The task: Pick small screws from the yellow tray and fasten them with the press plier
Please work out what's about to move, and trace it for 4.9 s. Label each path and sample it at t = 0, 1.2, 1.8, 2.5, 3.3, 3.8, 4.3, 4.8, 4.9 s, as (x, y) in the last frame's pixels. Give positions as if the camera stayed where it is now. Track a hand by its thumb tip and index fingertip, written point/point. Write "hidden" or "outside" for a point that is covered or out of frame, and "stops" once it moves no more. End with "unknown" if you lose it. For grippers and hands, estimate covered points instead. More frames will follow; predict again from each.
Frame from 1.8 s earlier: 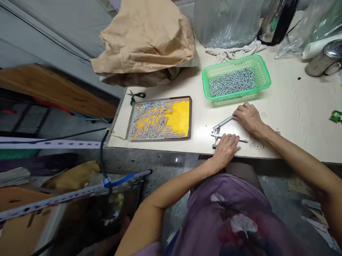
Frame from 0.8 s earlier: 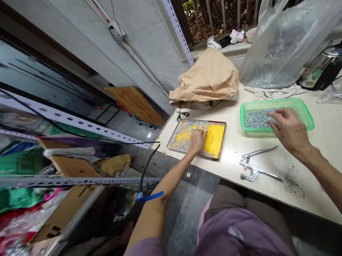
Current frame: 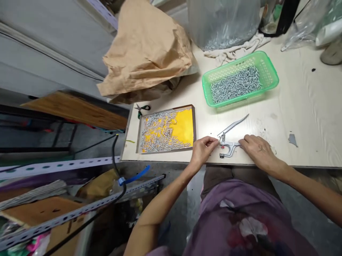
silver press plier: (230, 140) (232, 141) (233, 143) (241, 141) (225, 142) (219, 144) stops
small silver screw: (219, 142) (224, 151) (223, 151) hidden hidden hidden hidden hidden hidden
small silver screw: hidden hidden hidden hidden hidden hidden hidden (184, 129) (189, 133)
left hand: (216, 140)/(215, 142) (225, 151)/(221, 154) (222, 150)/(219, 154) (238, 142)/(236, 139) (253, 161)/(253, 146) (175, 135)/(178, 134) (168, 131)/(171, 132) (185, 129)/(182, 130) (189, 130)/(185, 132)
right hand: (246, 144)/(242, 147) (239, 147)/(235, 124) (244, 143)/(241, 134) (242, 139)/(242, 139) (234, 125)/(232, 126) (209, 143)/(209, 145) (230, 116)/(225, 112) (206, 134)/(204, 131) (190, 131)/(191, 128)

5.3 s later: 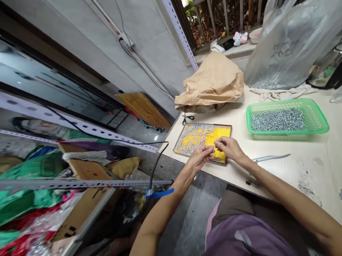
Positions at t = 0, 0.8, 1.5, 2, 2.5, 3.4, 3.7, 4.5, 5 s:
silver press plier: (259, 167) (263, 170) (264, 170) (264, 170) (262, 169) (271, 171) (271, 169) (263, 164) (260, 160)
small silver screw: (214, 147) (252, 174) (250, 175) (250, 177) (249, 178) hidden hidden hidden hidden
left hand: (218, 147)/(213, 148) (256, 174)/(249, 174) (251, 178)/(247, 178) (250, 179)/(248, 180) (253, 181)/(248, 181) (268, 176)/(270, 163) (270, 170)/(268, 166) (271, 195)/(278, 193) (214, 146)/(215, 149)
right hand: (216, 142)/(214, 145) (283, 185)/(275, 182) (286, 186)/(279, 187) (278, 185)/(275, 179) (271, 182)/(272, 157) (277, 175)/(275, 167) (278, 166)/(275, 170) (250, 165)/(252, 169) (245, 166)/(247, 170)

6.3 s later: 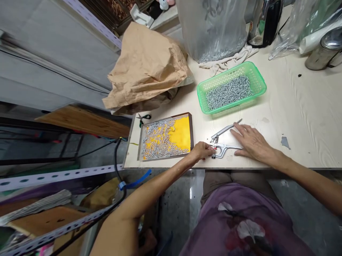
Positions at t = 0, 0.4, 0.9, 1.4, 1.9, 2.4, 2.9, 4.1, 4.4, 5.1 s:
silver press plier: (223, 142) (223, 141) (228, 142) (230, 142) (220, 143) (216, 143) (216, 143) (222, 142) (221, 143) (221, 145)
left hand: (216, 152)/(214, 154) (216, 152)/(213, 155) (228, 149)/(228, 136) (229, 145)/(227, 143) (237, 154)/(240, 146) (214, 168)/(217, 164) (173, 142)/(175, 146) (217, 150)/(212, 154) (216, 151)/(212, 153) (217, 155)/(213, 157)
right hand: (234, 150)/(230, 134) (232, 146)/(229, 130) (233, 146)/(231, 136) (232, 142)/(232, 142) (238, 125)/(234, 125) (210, 151)/(213, 152) (209, 98)/(204, 94) (231, 147)/(232, 150) (232, 147)/(232, 150) (234, 148)/(232, 153)

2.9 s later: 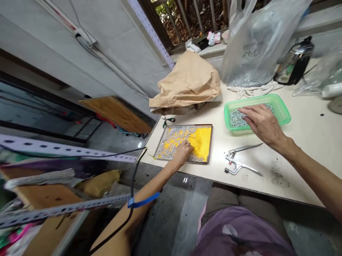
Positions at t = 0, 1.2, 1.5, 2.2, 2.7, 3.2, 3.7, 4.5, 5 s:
silver press plier: (237, 159) (240, 160) (240, 160) (240, 162) (240, 161) (240, 164) (239, 167) (250, 168) (253, 168)
small silver screw: hidden (229, 167) (230, 167) (229, 172) (229, 172) (228, 177) (229, 177) hidden hidden
left hand: (191, 148)/(191, 152) (233, 166)/(227, 169) (232, 167)/(227, 169) (233, 171)/(227, 173) (234, 170)/(227, 174) (233, 177)/(228, 180) (234, 178)/(229, 180) (247, 176)/(249, 155) (249, 171)/(247, 164)
right hand: (243, 118)/(238, 114) (248, 167)/(248, 170) (249, 167)/(249, 171) (252, 168)/(248, 173) (251, 167)/(248, 174) (247, 175)/(245, 153) (248, 175)/(246, 153) (251, 177)/(250, 158) (255, 166)/(253, 165)

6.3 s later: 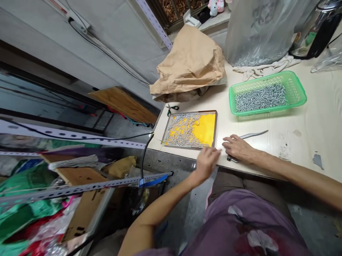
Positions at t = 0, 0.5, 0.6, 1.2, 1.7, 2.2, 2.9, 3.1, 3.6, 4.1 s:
silver press plier: (239, 144) (239, 144) (239, 144) (240, 148) (241, 147) (240, 149) (242, 149) (242, 150) (243, 150) (253, 152)
small silver screw: hidden hidden hidden (231, 152) (231, 153) (230, 156) (230, 157) (229, 158) (229, 158) hidden
left hand: (220, 156)/(223, 153) (204, 143)/(203, 147) (204, 143)/(203, 147) (233, 150)/(230, 152) (230, 153)/(229, 156) (229, 157)/(230, 159) (229, 157)/(230, 159) (229, 157)/(229, 160) (229, 158)/(228, 160) (248, 160)/(252, 144)
right hand: (226, 151)/(228, 153) (263, 87)/(253, 82) (268, 98)/(257, 94) (255, 156)/(251, 158) (254, 157)/(250, 158) (249, 160)/(247, 151) (249, 156)/(245, 138) (249, 156)/(245, 140) (249, 156)/(245, 141) (251, 159)/(249, 141)

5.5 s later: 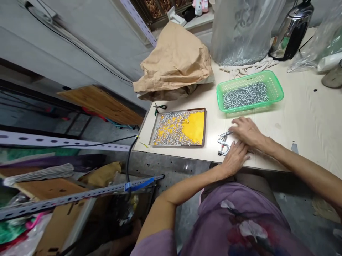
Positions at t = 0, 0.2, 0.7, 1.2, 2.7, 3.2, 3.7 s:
silver press plier: (227, 142) (227, 140) (227, 140) (229, 140) (232, 142) (232, 142) (242, 143)
small silver screw: hidden hidden hidden (212, 140) (222, 152) (221, 152) hidden
left hand: (248, 157)/(250, 149) (240, 169)/(245, 163) (195, 140)/(195, 143) (209, 140)/(210, 143) (220, 152)/(220, 155) (221, 150)/(219, 153) (241, 152)/(245, 136)
right hand: (233, 132)/(231, 131) (220, 147)/(223, 149) (227, 109)/(224, 109) (238, 145)/(237, 143) (241, 151)/(239, 128) (242, 146)/(239, 134) (244, 151)/(241, 134)

